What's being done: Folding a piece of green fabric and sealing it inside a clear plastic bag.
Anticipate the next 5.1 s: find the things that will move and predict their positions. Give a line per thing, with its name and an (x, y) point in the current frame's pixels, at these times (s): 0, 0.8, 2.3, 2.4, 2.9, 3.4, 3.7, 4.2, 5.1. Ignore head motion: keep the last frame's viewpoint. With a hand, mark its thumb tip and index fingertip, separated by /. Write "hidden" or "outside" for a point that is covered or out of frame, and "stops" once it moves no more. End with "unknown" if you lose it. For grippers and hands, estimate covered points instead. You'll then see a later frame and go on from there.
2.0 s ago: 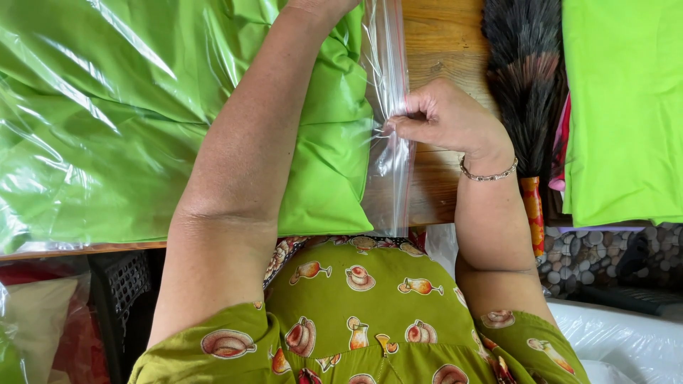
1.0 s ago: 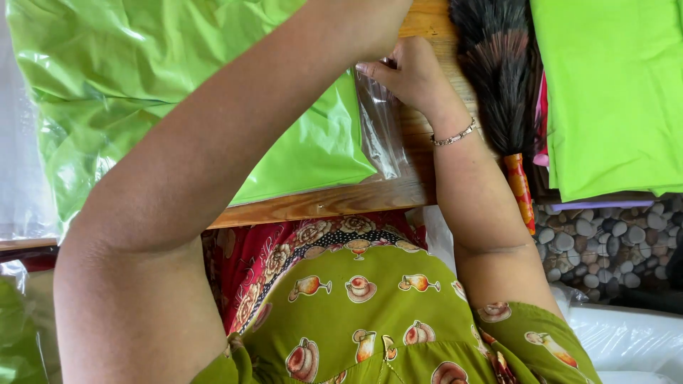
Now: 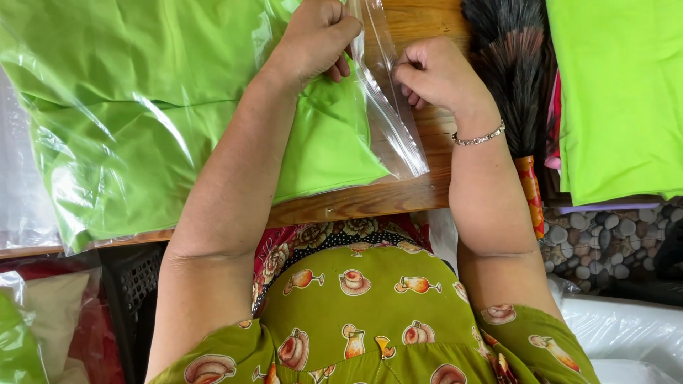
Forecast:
left hand: (354, 28)/(345, 40) (372, 82)/(376, 79) (363, 34)/(366, 7) (369, 35)/(366, 21) (377, 39)/(371, 15) (381, 42)/(372, 18) (387, 57)/(373, 13) (387, 54)/(375, 11) (393, 61)/(375, 7)
right hand: (401, 75)/(403, 89) (392, 70)/(391, 70) (388, 57)/(392, 66) (386, 64)/(383, 74) (387, 149)/(400, 166) (397, 169)/(405, 168) (398, 171)/(410, 177) (404, 166)/(414, 180) (401, 173)/(406, 174)

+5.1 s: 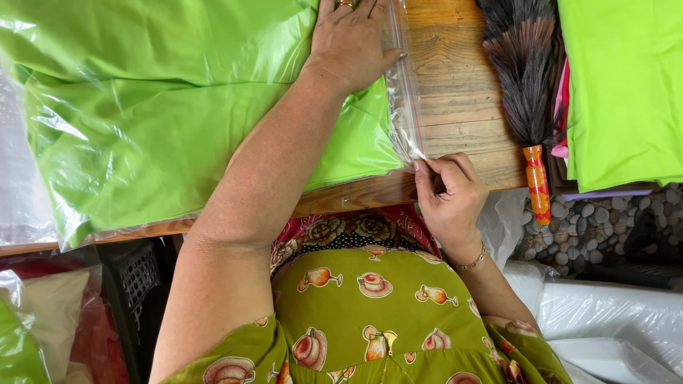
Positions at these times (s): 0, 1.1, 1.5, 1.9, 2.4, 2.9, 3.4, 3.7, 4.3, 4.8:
clear plastic bag with green fabric: (197, 77) (196, 78) (196, 79) (198, 78) (197, 76) (201, 75) (209, 69) (211, 73) (213, 76) (215, 77)
left hand: (406, 50)/outside (409, 49)/outside (408, 51)/outside (407, 50)/outside (409, 53)/outside (398, 37)/(388, 1) (398, 36)/outside (402, 45)/outside (391, 21)/(394, 18) (418, 46)/(387, 23)
right hand: (419, 163)/(423, 164) (400, 139)/(402, 108) (399, 132)/(403, 99) (396, 107)/(402, 73) (400, 146)/(407, 118) (421, 161)/(420, 149) outside/(413, 1) (396, 3)/(402, 8) outside (400, 17)/(410, 26)

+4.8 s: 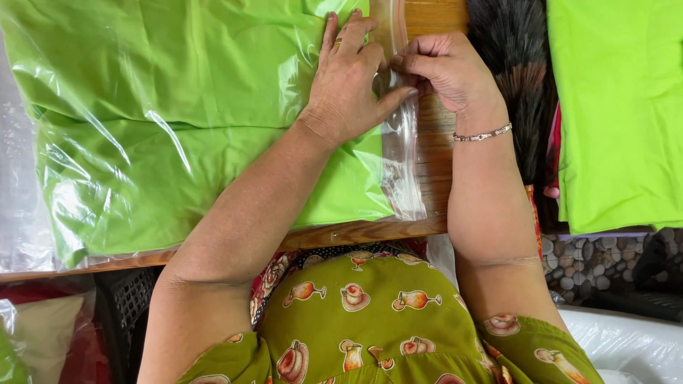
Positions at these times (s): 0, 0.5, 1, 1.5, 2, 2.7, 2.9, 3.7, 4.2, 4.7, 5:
left hand: (409, 89)/(379, 67) (401, 98)/(386, 89) (383, 83)/(378, 79) (383, 85)/(377, 82) (383, 89)/(378, 81) (397, 94)/(379, 59) (385, 86)/(377, 70) (399, 88)/(389, 83) (414, 108)/(397, 91) (418, 114)/(417, 84) (423, 105)/(420, 84)
right hand: (392, 62)/(401, 70) (394, 66)/(403, 78) (399, 64)/(404, 74) (397, 80)/(400, 71) (408, 86)/(404, 52) (407, 69)/(395, 48) (414, 63)/(409, 61) (407, 89)/(398, 85) (406, 57)/(414, 74) (401, 52)/(401, 53) (400, 50)/(402, 48)

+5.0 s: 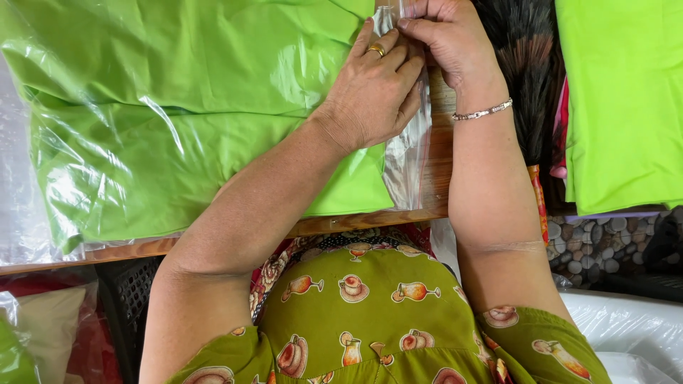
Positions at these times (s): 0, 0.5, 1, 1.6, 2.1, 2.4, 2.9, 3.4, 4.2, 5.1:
left hand: (422, 83)/(419, 60) (419, 82)/(408, 74) (414, 80)/(409, 70) (399, 62)/(409, 40) (394, 60)/(395, 50) (422, 77)/(390, 45) (391, 66)/(382, 71) (394, 78)/(383, 73) (384, 64)/(378, 19) (374, 60)/(379, 60)
right hand: (397, 25)/(399, 23) (396, 23)/(401, 26) (399, 22)/(412, 31) (396, 47)/(411, 54) (395, 44)/(406, 52) (393, 38)/(408, 48) (395, 37)/(407, 59) (398, 59)/(401, 55) (400, 65)/(400, 58) (389, 59)/(396, 59)

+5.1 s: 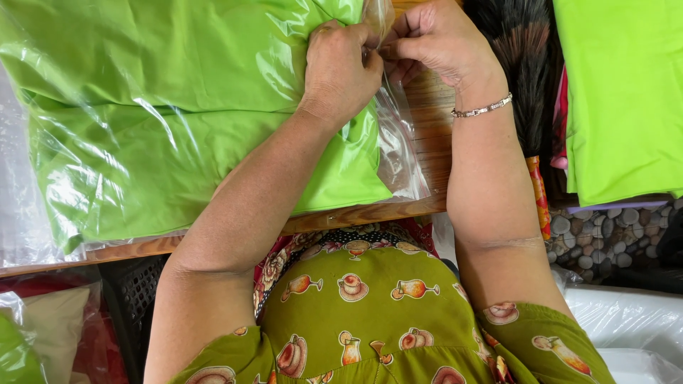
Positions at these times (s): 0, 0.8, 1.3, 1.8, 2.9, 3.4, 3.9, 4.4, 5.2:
clear plastic bag with green fabric: (205, 102) (205, 103) (205, 103) (208, 103) (244, 132) (230, 136) (222, 138) (222, 132) (219, 137)
left hand: (367, 56)/(372, 56) (371, 58)/(366, 63) (393, 67)/(374, 68) (387, 58)/(383, 49) (364, 48)/(373, 48) (376, 45)/(388, 38) (359, 34)/(361, 39) (353, 41)/(351, 38) (346, 28)/(342, 30)
right hand: (382, 54)/(388, 54) (380, 51)/(382, 52) (377, 30)/(394, 44) (398, 45)/(400, 41) (415, 38)/(422, 52) (411, 49)/(404, 51) (387, 73)/(391, 71) (386, 87)/(393, 87) (398, 108)/(415, 114)

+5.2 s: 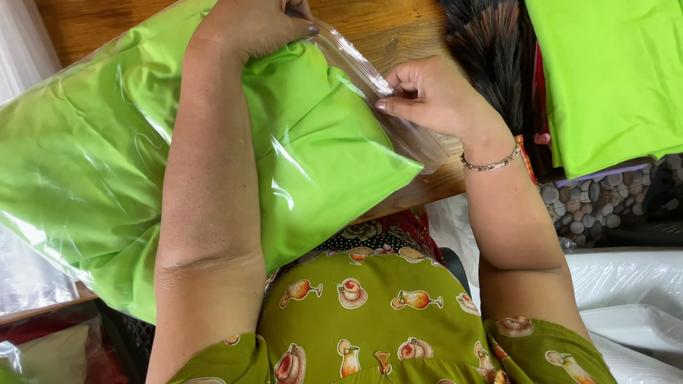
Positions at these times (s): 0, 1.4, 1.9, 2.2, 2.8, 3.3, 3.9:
clear plastic bag with green fabric: (197, 155) (187, 161) stops
left hand: (313, 29)/(310, 31) (315, 30)/(314, 28) (319, 44)/(321, 38) (329, 44)/(321, 38) (302, 27)/(317, 35) (308, 31)/(327, 36) (312, 21)/(320, 28)
right hand: (376, 104)/(394, 108) (343, 59)/(349, 67) (349, 63)/(354, 71) (338, 59)/(341, 56) (346, 53)/(345, 40) (343, 46)/(343, 43) (350, 42)/(340, 37)

